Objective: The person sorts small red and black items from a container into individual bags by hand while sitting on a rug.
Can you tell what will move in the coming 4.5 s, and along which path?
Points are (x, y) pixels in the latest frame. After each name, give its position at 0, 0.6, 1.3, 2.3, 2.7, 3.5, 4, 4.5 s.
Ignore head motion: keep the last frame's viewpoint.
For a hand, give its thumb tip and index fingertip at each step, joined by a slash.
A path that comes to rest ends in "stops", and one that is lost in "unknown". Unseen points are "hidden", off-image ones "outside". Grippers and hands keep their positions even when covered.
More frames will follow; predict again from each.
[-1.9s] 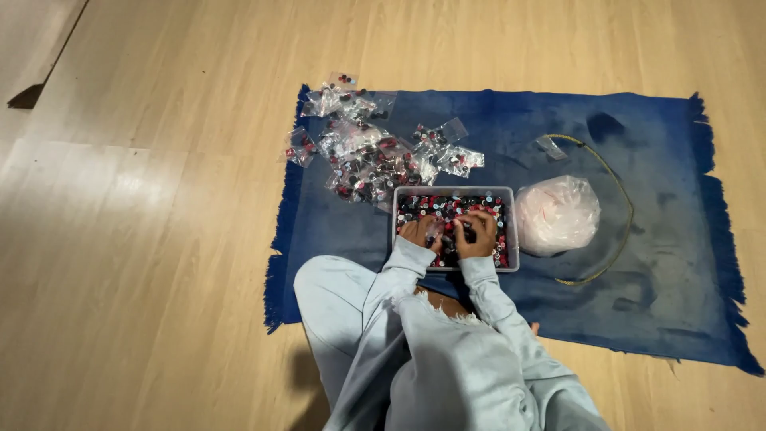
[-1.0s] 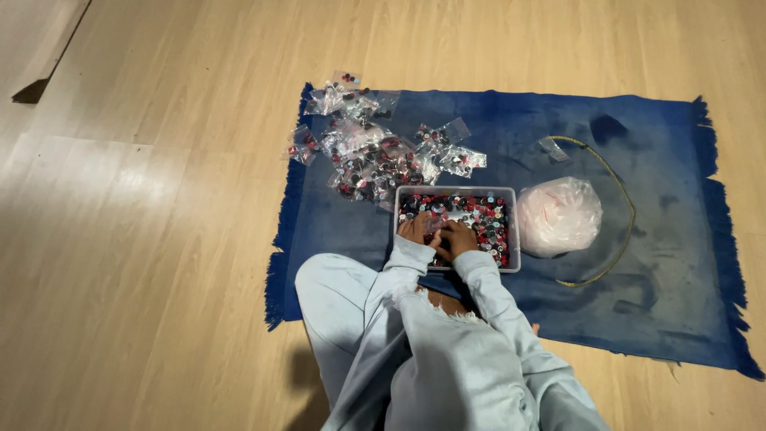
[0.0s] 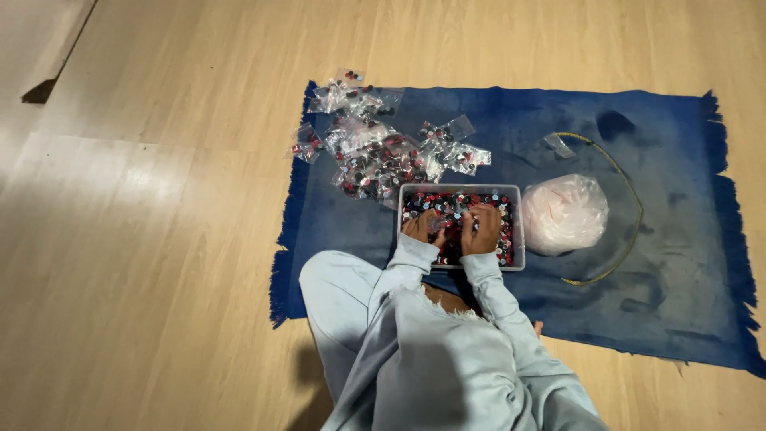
small clear zip bag with buttons: (437, 225) (435, 225) (435, 225) (426, 227) (426, 225) (435, 226) (416, 219) (424, 221)
left hand: (445, 229)/(433, 212) (443, 229)/(432, 212) (442, 229)/(431, 214) (435, 222)/(420, 212) (432, 223)/(421, 210) (443, 231)/(431, 213) (432, 216)/(416, 207) (436, 217)/(414, 208)
right hand: (466, 212)/(469, 214) (474, 236)/(493, 231) (462, 220)/(462, 220) (433, 247)/(441, 222) (450, 240)/(450, 235) (444, 221)/(443, 214) (443, 225)/(443, 207) (441, 242)/(442, 234)

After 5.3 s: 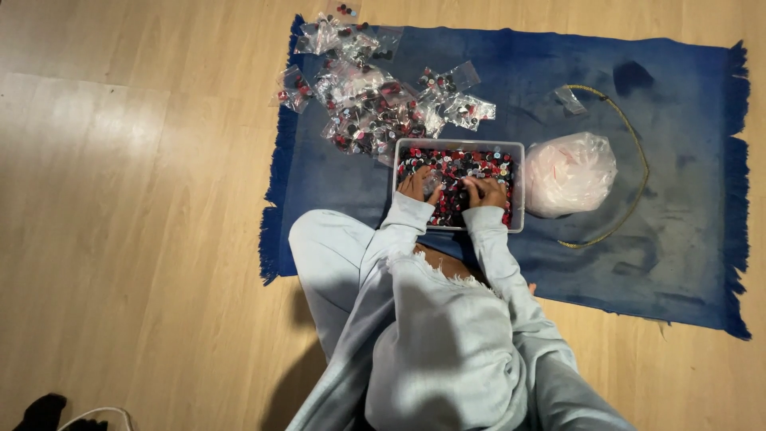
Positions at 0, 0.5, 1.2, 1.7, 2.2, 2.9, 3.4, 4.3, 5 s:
right hand: (460, 181)/(464, 178) (444, 176)/(449, 164) (452, 166)/(456, 163) (448, 179)/(453, 174) (485, 186)/(497, 190) (465, 183)/(474, 169) (457, 174)/(459, 170) (442, 188)/(442, 178) (461, 186)/(466, 184)

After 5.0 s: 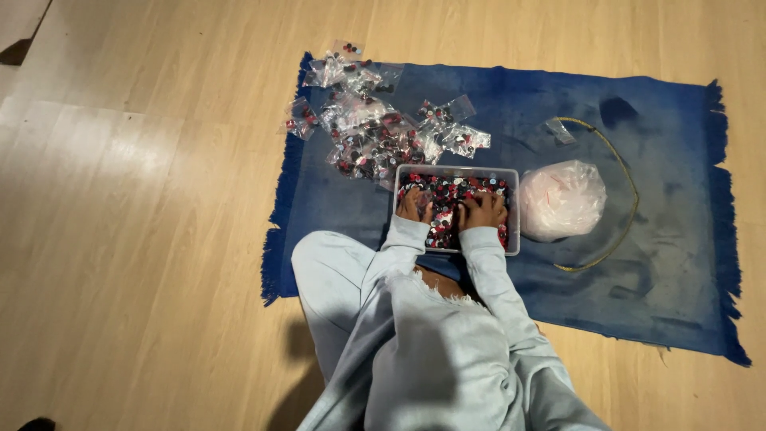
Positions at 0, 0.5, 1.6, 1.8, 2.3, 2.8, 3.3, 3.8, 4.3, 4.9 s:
left hand: (431, 203)/(417, 187) (442, 213)/(429, 193) (442, 211)/(431, 193) (442, 215)/(433, 194) (433, 206)/(423, 192) (435, 207)/(423, 195) (439, 215)/(431, 194) stops
right hand: (457, 208)/(462, 206) (448, 203)/(450, 200) (456, 198)/(452, 184) (448, 204)/(440, 188) (432, 222)/(436, 209) (459, 208)/(462, 207) (442, 207)/(433, 191) (463, 207)/(482, 198) (452, 204)/(453, 201) (453, 204)/(456, 203)

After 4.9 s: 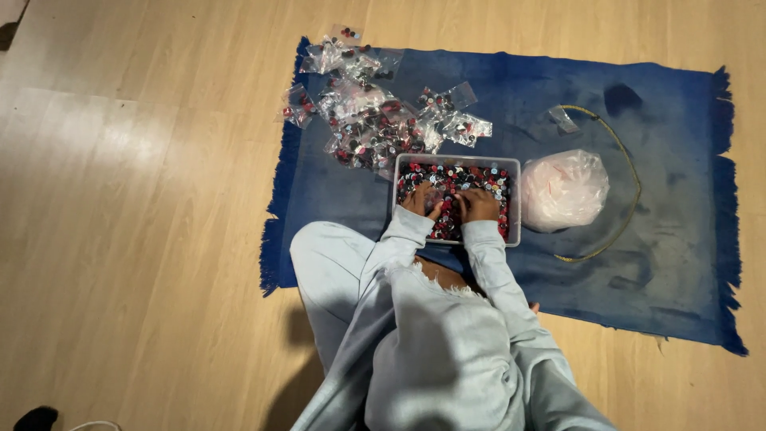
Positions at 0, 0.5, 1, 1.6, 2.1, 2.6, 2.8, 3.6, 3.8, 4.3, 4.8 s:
small clear zip bag with buttons: (433, 199) (434, 200) (432, 202) (430, 200) (431, 200) (428, 200) (429, 199) (424, 194) (420, 184) (421, 175) (439, 196)
left hand: (442, 203)/(430, 183) (442, 203)/(431, 185) (441, 209)/(432, 188) (439, 200)/(427, 183) (439, 203)/(430, 184) (439, 198)/(424, 180) (440, 199)/(426, 182) (435, 198)/(421, 182) (433, 186)/(416, 165) (434, 176)/(410, 148) (449, 212)/(447, 195)
right hand: (455, 195)/(458, 194) (455, 199)/(459, 196) (441, 199)/(445, 195) (468, 214)/(467, 208) (445, 196)/(447, 188) (445, 227)/(446, 216) (463, 217)/(463, 211) (450, 203)/(449, 187) (452, 206)/(449, 188) (488, 193)/(481, 182) (467, 213)/(477, 208)

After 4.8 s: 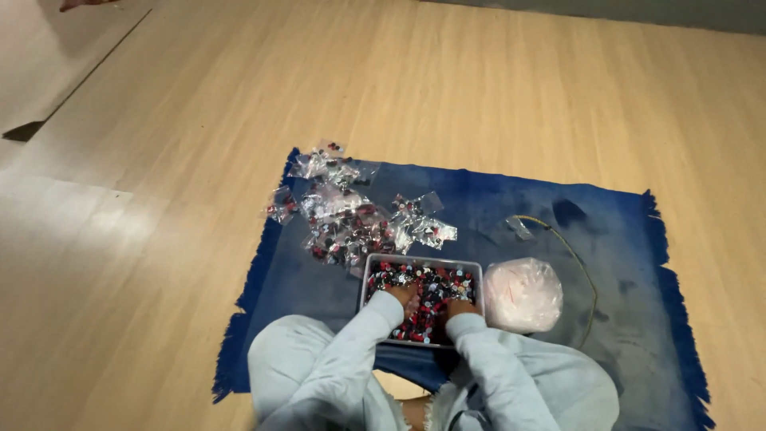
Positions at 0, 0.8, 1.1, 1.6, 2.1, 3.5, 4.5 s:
left hand: (422, 313)/(420, 295) (419, 313)/(419, 282) (419, 308)/(421, 281) (417, 309)/(418, 278) (416, 311)/(417, 283) (420, 296)/(418, 292) (421, 291)/(422, 287)
right hand: (441, 314)/(451, 310) (425, 299)/(429, 296) (424, 298)/(423, 293) (419, 320)/(416, 300) (435, 305)/(435, 303) (426, 295)/(426, 287) (428, 290)/(428, 290)

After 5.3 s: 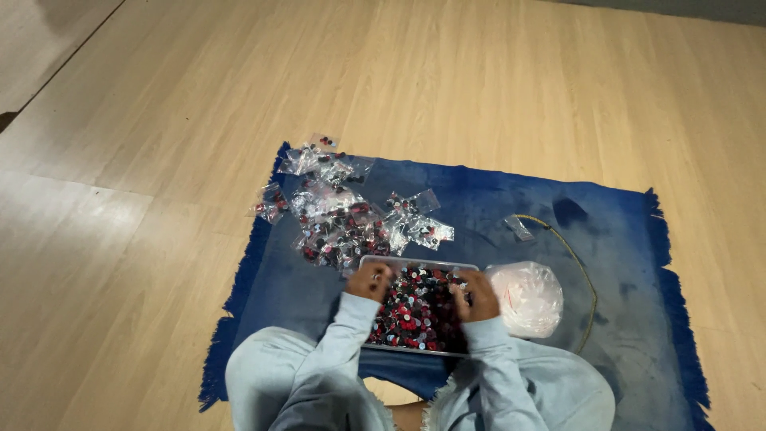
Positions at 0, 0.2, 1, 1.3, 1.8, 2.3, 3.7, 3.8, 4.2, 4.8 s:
small clear zip bag with buttons: (381, 278) (347, 251) (340, 245) stops
small empty clear zip bag: hidden hidden hidden (515, 291) (412, 297) (414, 299) (417, 302) (417, 301) (419, 293) (420, 306)
left hand: (385, 276)/(395, 274) (357, 255)/(343, 241) (381, 268)/(375, 253) (401, 279)/(397, 267) (404, 294)/(402, 276) (408, 294)/(405, 282) (400, 283)/(391, 275) (403, 283)/(392, 272) (403, 293)/(405, 281) (430, 321)/(429, 290)
right hand: (449, 289)/(451, 278) (526, 284)/(529, 272) (503, 300)/(507, 292) (510, 276)/(518, 270) (427, 297)/(434, 272) (419, 302)/(420, 292) (431, 297)/(433, 290) (431, 295)/(434, 289) (432, 305)/(434, 288) (425, 308)/(428, 304)

